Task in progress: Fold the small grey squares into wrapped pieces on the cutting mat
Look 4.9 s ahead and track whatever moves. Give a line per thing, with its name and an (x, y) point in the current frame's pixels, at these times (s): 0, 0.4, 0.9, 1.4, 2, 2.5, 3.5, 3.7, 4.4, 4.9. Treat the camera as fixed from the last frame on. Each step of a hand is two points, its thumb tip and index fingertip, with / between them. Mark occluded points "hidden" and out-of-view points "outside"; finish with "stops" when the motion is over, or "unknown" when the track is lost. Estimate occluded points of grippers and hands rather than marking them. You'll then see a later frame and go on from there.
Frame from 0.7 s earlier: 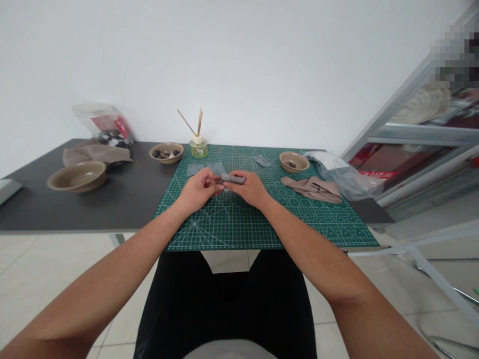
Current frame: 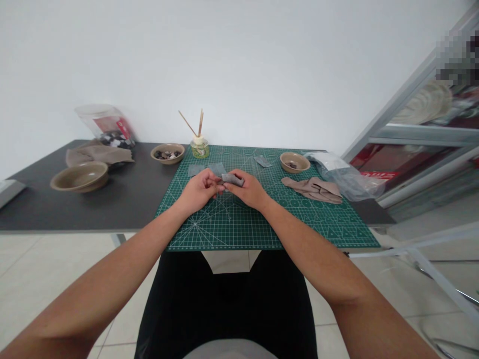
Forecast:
left hand: (226, 189)/(217, 183) (227, 189)/(217, 184) (226, 190)/(216, 185) (225, 188)/(215, 183) (226, 190)/(216, 185) (227, 190)/(216, 185) (227, 189)/(217, 184) (224, 179)/(218, 182) (225, 189)/(219, 181) (226, 190)/(219, 182)

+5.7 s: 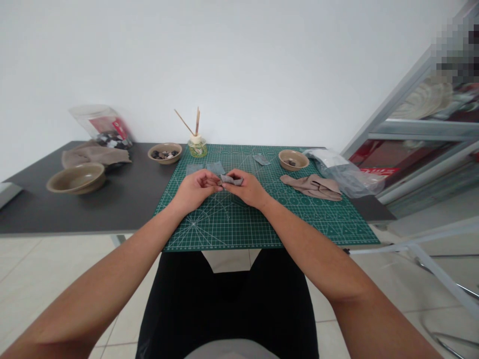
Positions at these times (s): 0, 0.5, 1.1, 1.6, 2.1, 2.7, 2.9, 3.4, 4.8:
folded grey square: (231, 179) (231, 179) (231, 180) (230, 180) (235, 175) (228, 174) (225, 175) (218, 178) (218, 180)
left hand: (224, 189)/(217, 183) (224, 190)/(217, 183) (223, 189)/(217, 182) (223, 190)/(217, 183) (221, 184)/(221, 180) (220, 182)/(216, 179) (221, 182)/(216, 180) (219, 185)/(215, 181) (214, 183)/(212, 182)
right hand: (223, 186)/(225, 185) (223, 186)/(225, 184) (223, 186)/(224, 184) (223, 186)/(224, 184) (227, 180)/(229, 177) (227, 178)/(222, 172) (228, 181)/(218, 172) (226, 187)/(210, 174) (223, 187)/(210, 175)

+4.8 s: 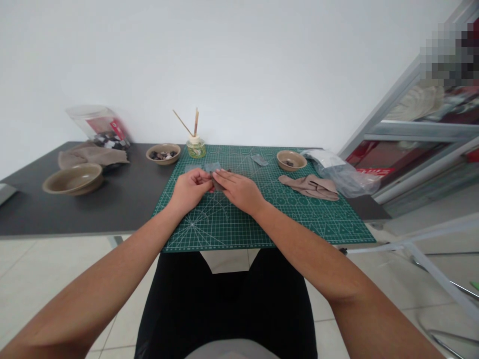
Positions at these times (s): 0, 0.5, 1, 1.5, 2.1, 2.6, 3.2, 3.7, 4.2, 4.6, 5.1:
left hand: (213, 184)/(210, 182) (216, 180)/(208, 180) (212, 183)/(209, 180) (212, 181)/(207, 179) (215, 178)/(209, 171) (216, 184)/(211, 180) (215, 184)/(209, 180) (217, 183)/(210, 180) (215, 183)/(211, 180) (212, 185)/(210, 181) (214, 177)/(205, 177)

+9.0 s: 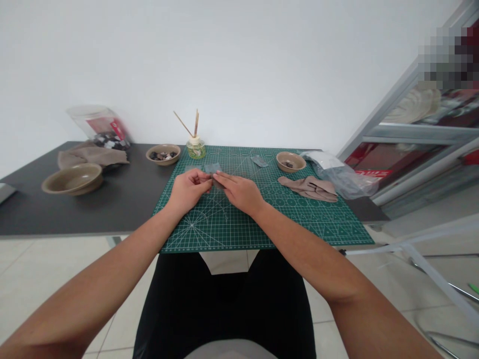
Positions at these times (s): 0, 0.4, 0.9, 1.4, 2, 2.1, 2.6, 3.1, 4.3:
folded grey square: (215, 179) (217, 178) (222, 177) (227, 182) stops
small dark piece: (210, 176) (210, 177) (210, 179) (213, 179) (216, 183) stops
left hand: (213, 183)/(209, 181) (213, 182)/(209, 179) (216, 180)/(213, 179) (219, 185)/(214, 178) (222, 189)/(218, 184) (222, 189)/(217, 185) (221, 188)/(217, 184) (221, 188)/(217, 184) (222, 188)/(221, 182)
right hand: (225, 187)/(210, 176) (227, 186)/(213, 176) (229, 183)/(215, 173) (226, 185)/(216, 179) (221, 185)/(218, 182) stops

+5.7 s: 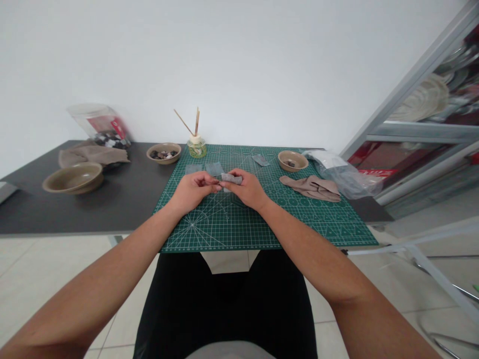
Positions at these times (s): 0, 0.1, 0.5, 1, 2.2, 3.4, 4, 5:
folded grey square: (231, 178) (230, 180) (233, 177) (226, 194) (223, 193) stops
small dark piece: (219, 183) (218, 184) (219, 181) (220, 182) (227, 177) (228, 182) hidden hidden
left hand: (223, 189)/(215, 186) (223, 188)/(215, 186) (221, 187)/(218, 179) (222, 189)/(216, 180) (224, 193)/(225, 186) (224, 201)/(226, 192) (224, 200)/(225, 193) (225, 201)/(222, 194)
right hand: (220, 184)/(225, 182) (220, 184)/(223, 183) (223, 181)/(228, 177) (225, 181)/(228, 172) (225, 177)/(225, 173) (231, 182)/(227, 177) (222, 183)/(221, 174) (223, 192)/(225, 179)

